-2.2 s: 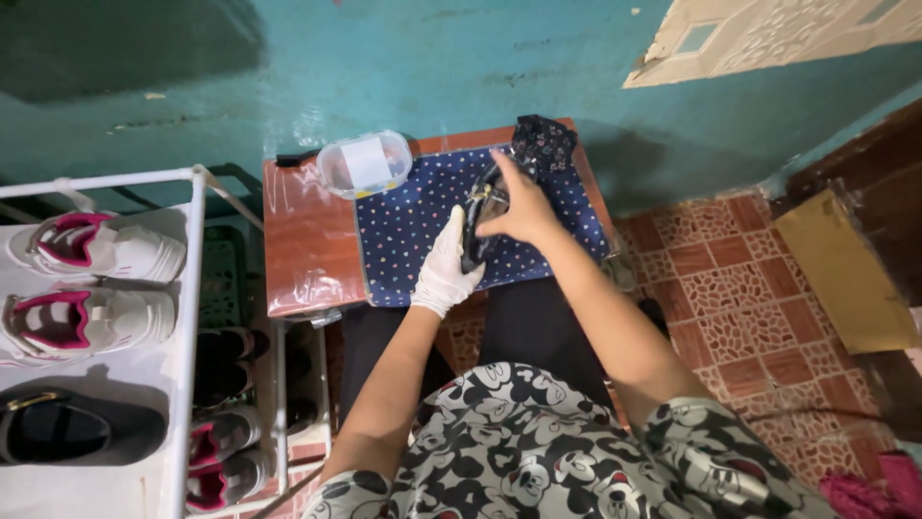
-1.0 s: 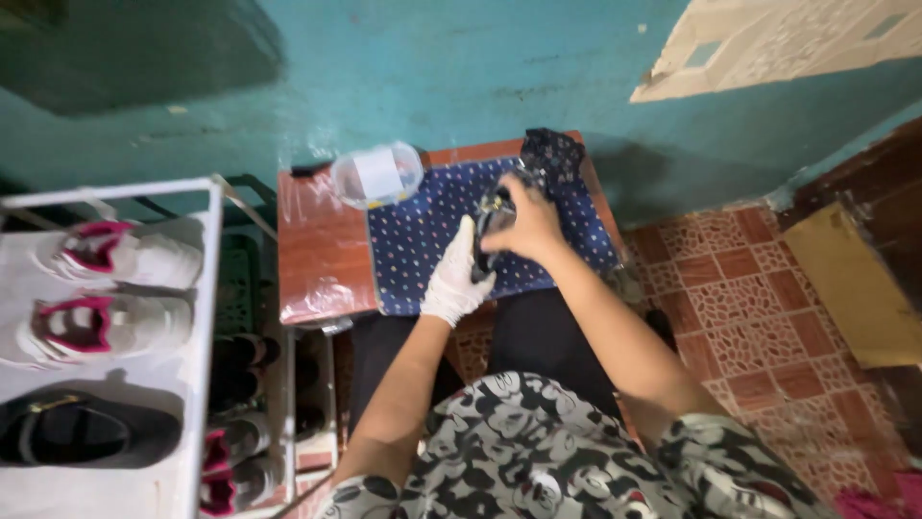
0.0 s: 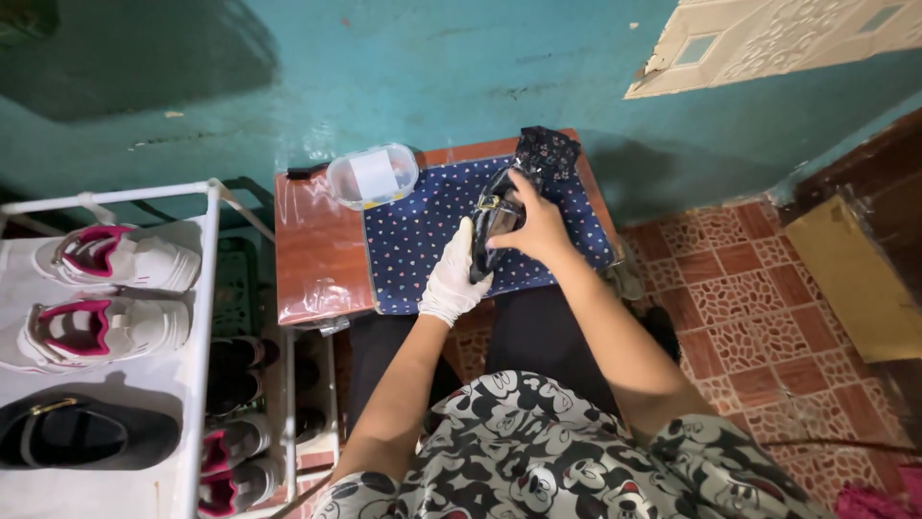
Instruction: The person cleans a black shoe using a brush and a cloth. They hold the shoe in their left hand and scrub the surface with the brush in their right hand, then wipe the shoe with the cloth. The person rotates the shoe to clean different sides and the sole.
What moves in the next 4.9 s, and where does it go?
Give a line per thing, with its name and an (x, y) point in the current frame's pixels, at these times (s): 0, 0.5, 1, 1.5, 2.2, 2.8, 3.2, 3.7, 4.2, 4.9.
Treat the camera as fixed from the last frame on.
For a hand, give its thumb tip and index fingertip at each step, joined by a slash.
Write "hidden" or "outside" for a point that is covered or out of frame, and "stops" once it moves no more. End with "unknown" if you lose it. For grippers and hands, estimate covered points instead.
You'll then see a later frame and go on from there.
left hand: (488, 274)/(465, 215) (489, 275)/(470, 218) (491, 277)/(471, 220) (492, 274)/(469, 215) (492, 277)/(465, 216) (490, 274)/(461, 214) (491, 277)/(460, 214) (491, 272)/(461, 211) (493, 271)/(456, 213) (482, 271)/(443, 214)
right hand: (487, 246)/(509, 170) (487, 233)/(505, 171) (502, 236)/(518, 166) (491, 230)/(511, 171) (490, 236)/(512, 163) (489, 247)/(504, 180) (519, 228)/(519, 197) (498, 233)/(494, 228) (499, 226)/(492, 232) (498, 233)/(492, 216)

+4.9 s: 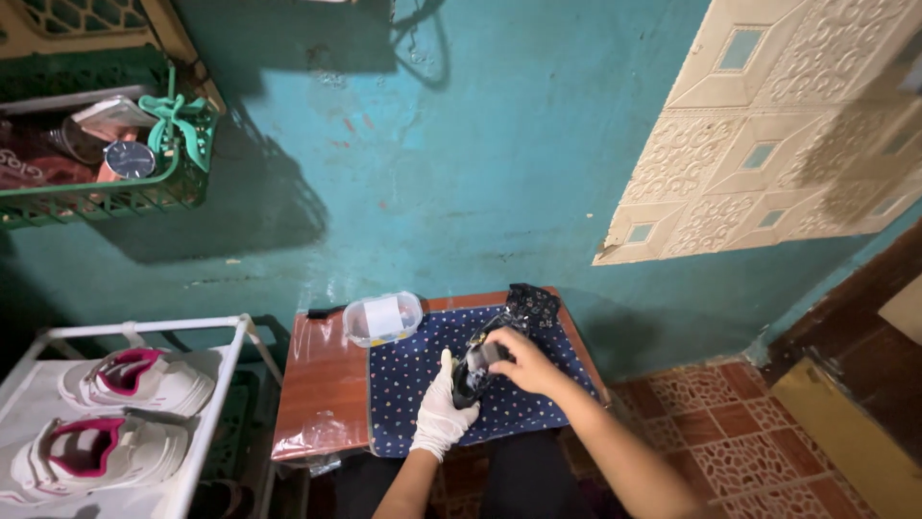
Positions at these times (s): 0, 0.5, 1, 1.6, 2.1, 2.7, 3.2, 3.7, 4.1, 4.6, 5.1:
black buckled shoe: (481, 359) (490, 352) (490, 352) (493, 349) (490, 350) (488, 349) (496, 341) (503, 340) (510, 341) (508, 346) (496, 338)
small shoe brush: (490, 356) (547, 337) (539, 322) (541, 331) (518, 333) (501, 351) (465, 363) (473, 350) (468, 356) stops
left hand: (476, 404)/(441, 349) (470, 404)/(451, 346) (477, 409)/(463, 353) (479, 405)/(465, 352) (480, 406)/(464, 353) (480, 407)/(461, 355) (471, 402)/(449, 350) (474, 397)/(457, 359) (476, 396)/(465, 360) (474, 395)/(462, 363) (478, 393)/(453, 360)
right hand: (491, 366)/(485, 350) (568, 332)/(578, 326) (539, 308)/(553, 291) (548, 332)/(566, 322) (515, 341)/(527, 315) (495, 366)/(499, 340) (464, 373)/(464, 352) (475, 365)/(473, 350) (483, 341)/(483, 326) (463, 374)/(461, 365) (469, 369)/(463, 350)

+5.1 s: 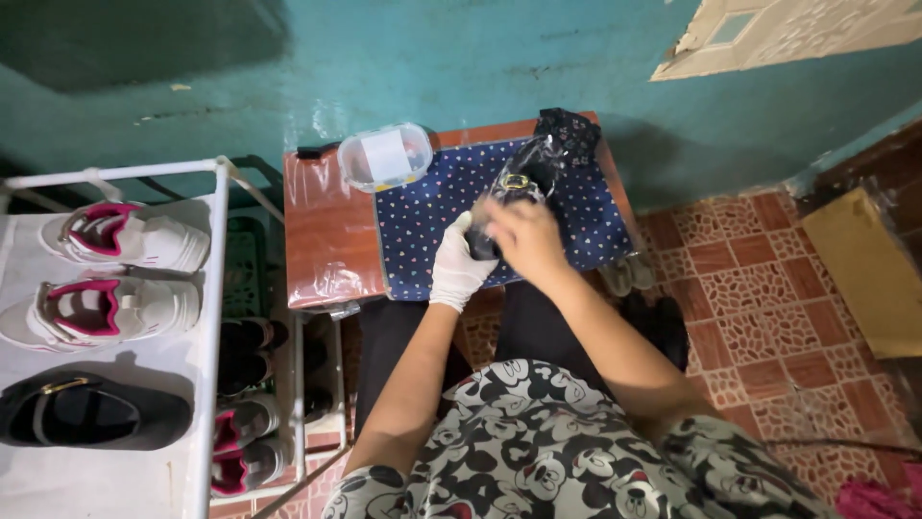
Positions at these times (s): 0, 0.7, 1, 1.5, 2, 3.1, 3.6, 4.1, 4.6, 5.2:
black buckled shoe: (519, 189) (516, 199) (518, 197) (517, 199) (520, 192) (520, 198) (522, 195) (513, 205) (520, 208) (520, 212)
small shoe brush: (487, 215) (510, 210) (521, 209) (512, 212) (496, 215) (482, 230) (506, 213) (525, 204) (525, 208) (542, 196)
left hand: (496, 250)/(469, 214) (512, 256)/(484, 222) (499, 251)/(473, 207) (501, 254)/(469, 215) (503, 252)/(476, 218) (502, 252)/(475, 216) (502, 250)/(474, 221) (506, 255)/(482, 238) (506, 262)/(481, 239) (508, 267)/(481, 232)
right hand: (487, 227)/(481, 205) (513, 230)/(510, 202) (523, 227)/(523, 200) (515, 228)/(513, 205) (502, 224)/(495, 202) (496, 244)/(482, 222) (514, 220)/(506, 199) (535, 215)/(528, 197) (532, 221)/(526, 200) (548, 212)/(544, 189)

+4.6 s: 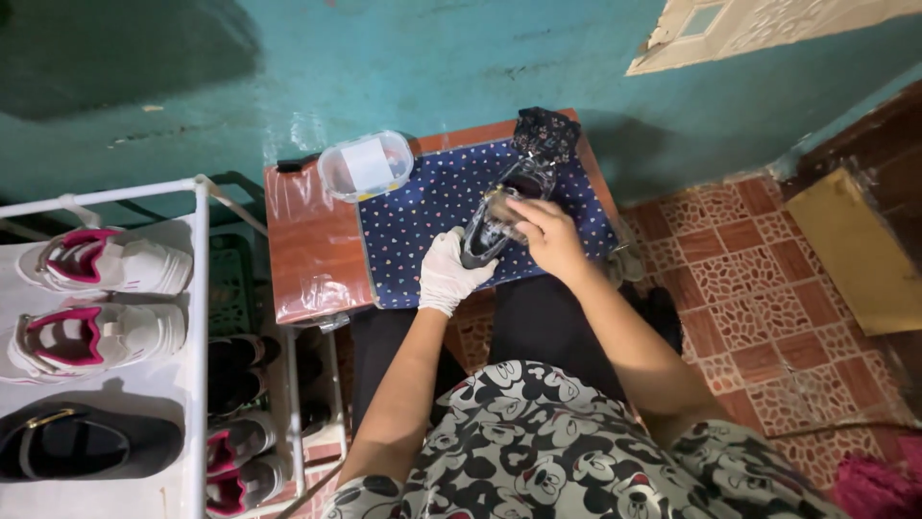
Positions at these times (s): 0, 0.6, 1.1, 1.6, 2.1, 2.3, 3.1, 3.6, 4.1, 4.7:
small shoe brush: (507, 209) (524, 196) (537, 191) (542, 194) (538, 203) (540, 210) (547, 208) (563, 168) (523, 188) (536, 172)
left hand: (491, 264)/(466, 242) (494, 269)/(466, 236) (496, 269)/(468, 237) (498, 279)/(470, 240) (497, 276)/(470, 233) (497, 278)/(472, 237) (495, 273)/(470, 236) (495, 264)/(461, 227) (490, 264)/(460, 224) (495, 258)/(464, 212)
right hand: (515, 222)/(507, 202) (531, 211)/(526, 190) (546, 218)/(540, 192) (547, 214)/(537, 204) (541, 218)/(540, 208) (549, 217)/(541, 203) (564, 222)/(557, 202) (573, 188)/(578, 159) (538, 212)/(532, 185) (556, 196)/(555, 168)

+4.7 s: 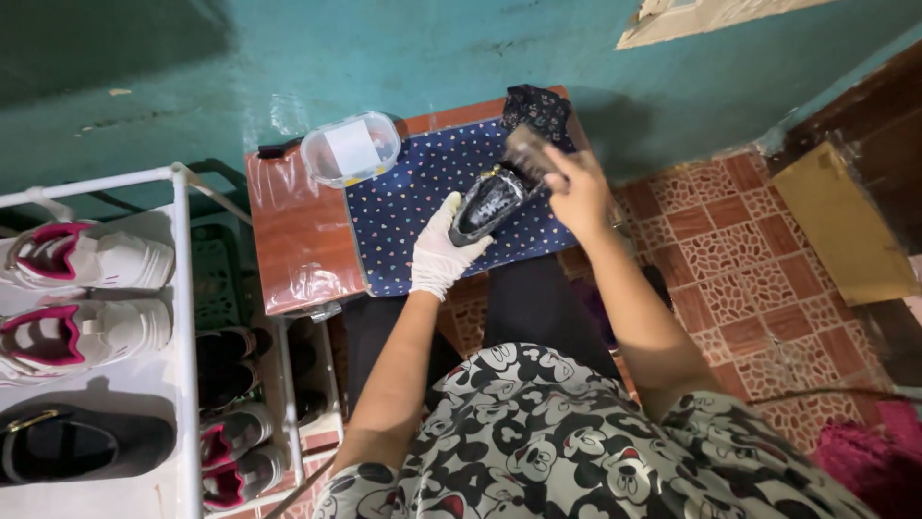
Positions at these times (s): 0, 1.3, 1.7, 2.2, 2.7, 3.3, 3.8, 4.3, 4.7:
black buckled shoe: (497, 196) (500, 199) (499, 201) (496, 201) (488, 188) (481, 184) stops
small shoe brush: (529, 151) (532, 149) (524, 154) (525, 175) (540, 158) (527, 161) (514, 166) (484, 192) (489, 186)
left hand: (489, 241)/(456, 195) (490, 249)/(460, 199) (489, 250)/(461, 198) (486, 246)/(457, 198) (482, 232)/(453, 206) (469, 221)/(450, 215) stops
right hand: (549, 176)/(548, 147) (534, 180)/(535, 143) (541, 177)/(535, 153) (533, 204)/(528, 178) (535, 190)/(549, 154) (516, 192)/(534, 152) (514, 197)/(523, 161) (486, 228)/(491, 187) (523, 187)/(543, 144)

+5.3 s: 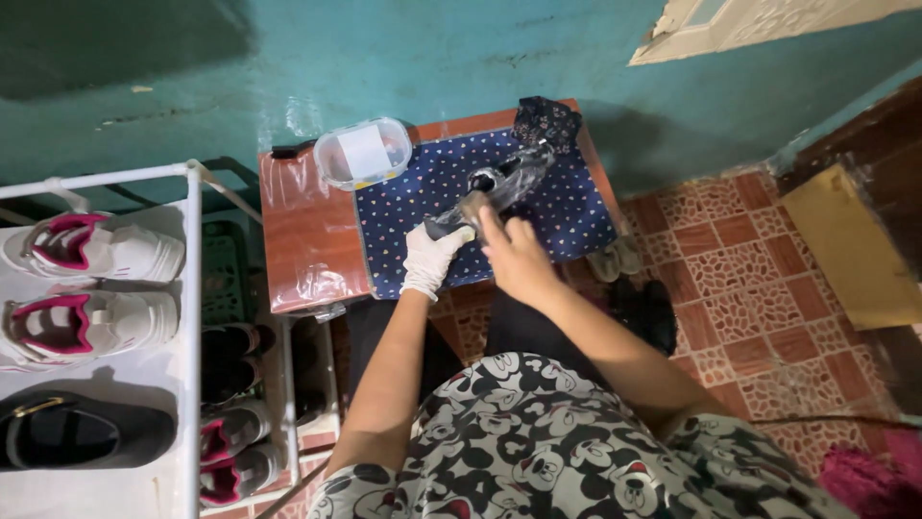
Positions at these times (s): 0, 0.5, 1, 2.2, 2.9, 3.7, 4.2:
small shoe brush: (477, 212) (531, 171) (495, 205) (476, 213) (449, 220) (448, 210) (481, 206)
left hand: (469, 227)/(455, 222) (468, 232)/(455, 226) (466, 227)/(454, 222) (473, 254)/(444, 205) (471, 242)/(439, 217) (477, 246)/(441, 214) (474, 254)/(440, 220)
right hand: (481, 246)/(480, 205) (524, 200)/(547, 160) (497, 236)/(499, 199) (498, 235)/(485, 207) (469, 240)/(456, 213) (462, 225)/(449, 200) (496, 225)/(491, 198)

